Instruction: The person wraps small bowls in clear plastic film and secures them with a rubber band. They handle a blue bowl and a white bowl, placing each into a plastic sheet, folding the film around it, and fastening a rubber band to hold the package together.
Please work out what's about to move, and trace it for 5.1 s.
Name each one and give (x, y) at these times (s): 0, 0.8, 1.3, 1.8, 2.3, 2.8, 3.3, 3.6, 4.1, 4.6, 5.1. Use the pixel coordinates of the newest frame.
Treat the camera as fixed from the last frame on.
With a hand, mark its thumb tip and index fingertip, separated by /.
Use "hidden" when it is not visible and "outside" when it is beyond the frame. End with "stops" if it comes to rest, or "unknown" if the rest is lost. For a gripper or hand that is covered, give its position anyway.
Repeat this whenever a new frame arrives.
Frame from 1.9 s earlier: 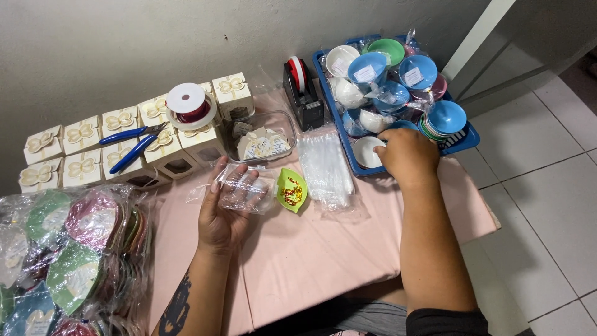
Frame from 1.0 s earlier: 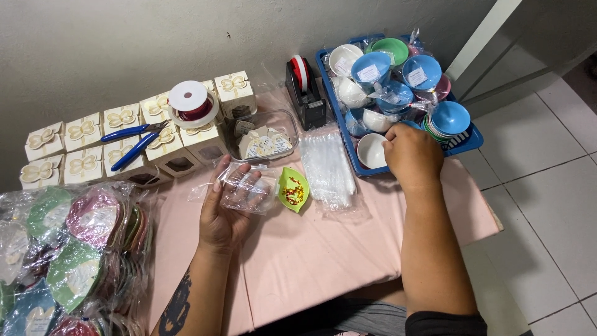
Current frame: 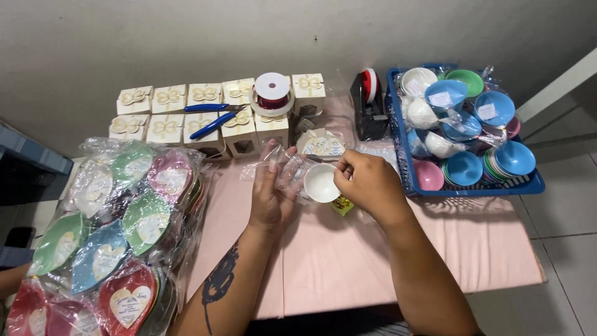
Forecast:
small white bowl: (322, 183) (321, 162) (304, 172) (269, 161) (275, 164) (283, 169) (291, 177) (293, 177) (289, 173) (297, 180) (293, 173)
clear plastic bag: (283, 172) (297, 175) (301, 176) (292, 173) (290, 146) (311, 149) (318, 160) (320, 158) (316, 158) (317, 170) (311, 167)
small white paper label: hidden hidden hidden (306, 188) (324, 169) (345, 147) (336, 158) (339, 149) (331, 154) (322, 170) (303, 172)
left hand: (274, 165)/(272, 143) (277, 173)/(287, 144) (305, 173)/(293, 152) (267, 158)/(258, 149) (263, 159)/(261, 149) (268, 164)/(278, 149) (275, 162)/(285, 155) (276, 160)/(289, 153) (272, 160)/(283, 150) (287, 166)/(294, 157) (284, 165)/(289, 156)
right hand: (342, 172)/(345, 175) (344, 148)/(343, 146) (326, 159)/(329, 160) (317, 169)/(313, 163) (306, 189)/(305, 183) (355, 151)/(354, 144) (342, 153)/(344, 146) (349, 147)/(352, 140) (341, 153)/(343, 144) (334, 168)/(337, 156) (342, 157)/(334, 144)

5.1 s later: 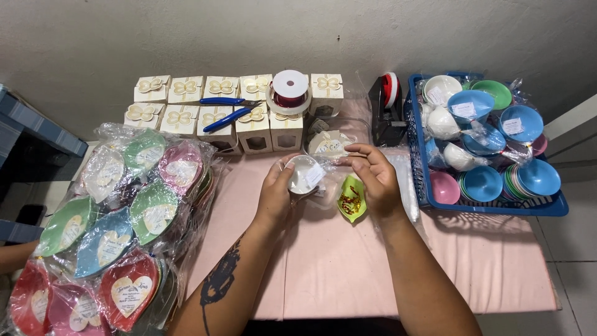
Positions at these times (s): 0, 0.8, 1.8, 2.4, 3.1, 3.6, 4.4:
small white bowl: (302, 175) (314, 184) (307, 182) (299, 176) (312, 185) (311, 188) (311, 198)
clear plastic bag: (322, 170) (325, 176) (325, 174) (304, 168) (321, 178) (318, 183) (316, 196)
small white paper label: (313, 175) (309, 184) (310, 186) hidden hidden hidden hidden
left hand: (294, 166)/(300, 157) (300, 164)/(316, 157) (329, 188)/(312, 161) (294, 169)/(295, 154) (313, 180)/(325, 168) (322, 196)/(327, 175) (324, 203)/(333, 193)
right hand: (354, 162)/(347, 148) (329, 177)/(333, 170) (349, 162)/(341, 157) (316, 186)/(308, 172) (319, 186)/(315, 177) (323, 183)/(322, 178) (328, 191)/(325, 200)

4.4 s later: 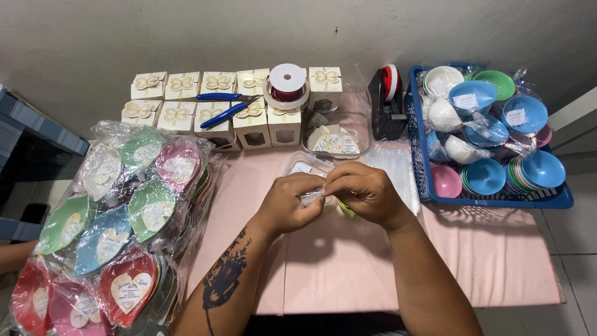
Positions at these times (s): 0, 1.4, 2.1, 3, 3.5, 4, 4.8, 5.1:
small white bowl: (310, 193) (306, 182) (309, 180) (309, 180) (302, 184) (306, 185) (305, 190) (305, 190)
clear plastic bag: (314, 191) (316, 177) (316, 177) (315, 179) (308, 183) (310, 184) stops
left hand: (323, 198)/(331, 187) (310, 182)/(316, 162) (316, 184)/(319, 161) (321, 187)/(320, 165) (314, 190)/(321, 171) (317, 192)/(320, 173) (315, 189)/(315, 179) (316, 187)/(315, 175)
right hand: (327, 186)/(324, 195) (322, 181)/(319, 167) (321, 178)/(322, 173) (326, 174)/(325, 169) (328, 181)/(319, 178) (324, 183)/(320, 183) (320, 186)/(317, 184) (320, 181)/(316, 179)

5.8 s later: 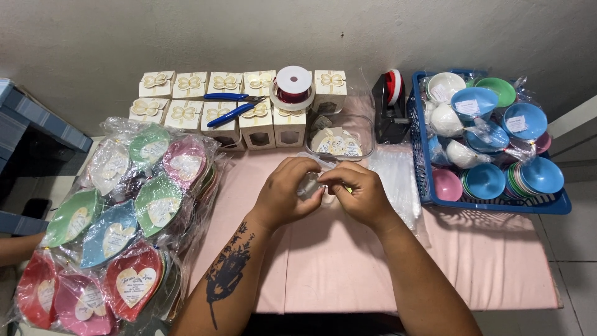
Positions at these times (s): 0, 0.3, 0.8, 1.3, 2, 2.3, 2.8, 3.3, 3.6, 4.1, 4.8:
small white bowl: (308, 185) (305, 184) (306, 185) (308, 185) (316, 171) (318, 159) (311, 168) (308, 167) (310, 172) (309, 195) (313, 194)
clear plastic bag: (312, 184) (309, 183) (310, 184) (314, 183) (318, 174) (318, 170) (314, 170) (312, 170) (313, 173) (313, 192) (316, 193)
left hand: (323, 188)/(321, 171) (318, 186)/(320, 174) (320, 191)/(322, 175) (320, 185)/(319, 175) (326, 183)/(311, 146) (291, 160)/(287, 135) (318, 182)/(312, 149) (319, 184)/(321, 167) (319, 185)/(316, 177) (303, 164)/(322, 162) (330, 196)/(325, 178)
right hand: (328, 180)/(319, 179) (330, 181)/(320, 178) (325, 186)/(323, 181) (324, 178)/(320, 174) (341, 166)/(339, 165) (344, 171)/(339, 170) (335, 169)/(334, 170) (330, 175)/(329, 175) (331, 172)/(327, 169) (326, 181)/(324, 184) (330, 183)/(326, 180)

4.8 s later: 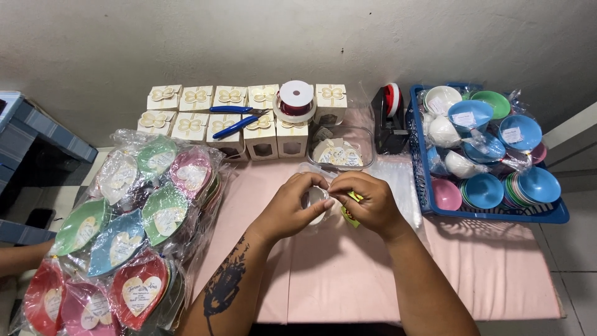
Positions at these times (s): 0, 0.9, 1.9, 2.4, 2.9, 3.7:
small white bowl: (315, 203) (330, 203) (320, 232) (327, 227) (324, 219) (324, 216)
clear plastic bag: (318, 203) (326, 204) (320, 234) (327, 224) (327, 215) (326, 210)
small white paper label: hidden (319, 204) (317, 227) hidden hidden hidden
left hand: (332, 205)/(327, 188) (294, 169)/(329, 185) (329, 213)/(335, 216) (335, 210)/(338, 211) (330, 195)/(335, 200) (328, 194)/(326, 204)
right hand: (333, 192)/(328, 190) (348, 178)/(348, 176) (332, 204)/(329, 199) (334, 193)/(331, 186) (366, 169)/(364, 169) (357, 199)/(356, 199)

